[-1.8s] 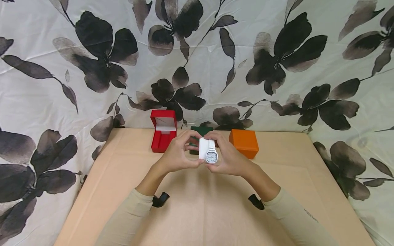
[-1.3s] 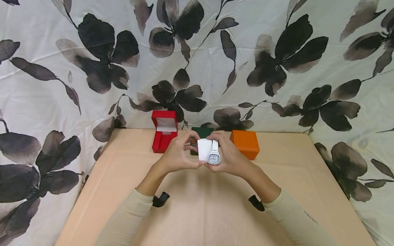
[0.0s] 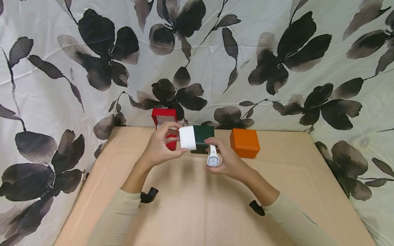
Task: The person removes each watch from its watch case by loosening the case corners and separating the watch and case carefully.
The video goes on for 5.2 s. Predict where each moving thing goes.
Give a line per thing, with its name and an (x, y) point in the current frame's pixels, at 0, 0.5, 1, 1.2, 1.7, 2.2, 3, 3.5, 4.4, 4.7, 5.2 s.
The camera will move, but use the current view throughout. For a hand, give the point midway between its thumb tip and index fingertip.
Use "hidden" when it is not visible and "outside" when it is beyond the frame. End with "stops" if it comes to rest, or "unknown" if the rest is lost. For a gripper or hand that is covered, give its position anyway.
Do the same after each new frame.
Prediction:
white wristwatch: (213, 159) (206, 167) (198, 175) (196, 177) (193, 183) (193, 182) (192, 184) (191, 185) stops
white watch cushion: (188, 138) (186, 138) (185, 140) (185, 139) (184, 138) (186, 138) (185, 138) (184, 137) (182, 136) (176, 134) (169, 132)
left hand: (188, 139) (186, 139) (185, 140) (185, 140) (184, 139) (186, 138) (185, 138) (184, 137) (183, 136) (179, 135) (171, 133)
right hand: (210, 156) (202, 167) (197, 174) (195, 177) (192, 182) (194, 182) (192, 182) (191, 183) (192, 177) (191, 168) (185, 155)

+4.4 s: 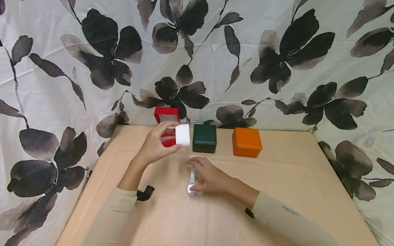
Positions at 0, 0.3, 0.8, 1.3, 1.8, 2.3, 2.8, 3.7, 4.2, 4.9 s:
white watch cushion: (183, 135) (177, 133) (171, 131) (165, 131) (164, 132) (164, 131) (165, 130) (166, 133) stops
left hand: (184, 135) (180, 133) (173, 132) (168, 131) (167, 132) (167, 130) (167, 130) (169, 133) stops
right hand: (193, 176) (192, 168) (187, 154) (181, 149) (179, 145) (179, 143) (180, 140) stops

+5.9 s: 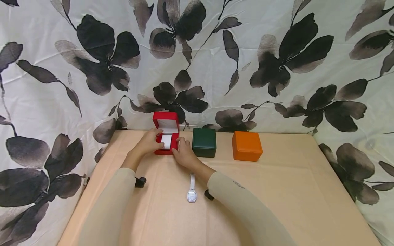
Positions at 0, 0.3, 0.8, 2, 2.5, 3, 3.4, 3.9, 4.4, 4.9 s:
left hand: (167, 138) (165, 136) (168, 135) (195, 146) (197, 148) (199, 149) (200, 150) (202, 147) stops
right hand: (178, 144) (178, 144) (183, 139) (211, 140) (213, 140) (213, 142) (212, 143) (213, 141) stops

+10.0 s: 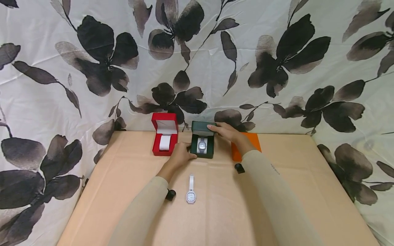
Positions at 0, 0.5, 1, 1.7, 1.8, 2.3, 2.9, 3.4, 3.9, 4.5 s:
left hand: (200, 149) (200, 149) (200, 149) (200, 149) (200, 149) (199, 143) (203, 141) (205, 141) stops
right hand: (216, 124) (217, 120) (218, 118) (218, 121) (218, 122) (219, 125) (219, 134) (217, 139) stops

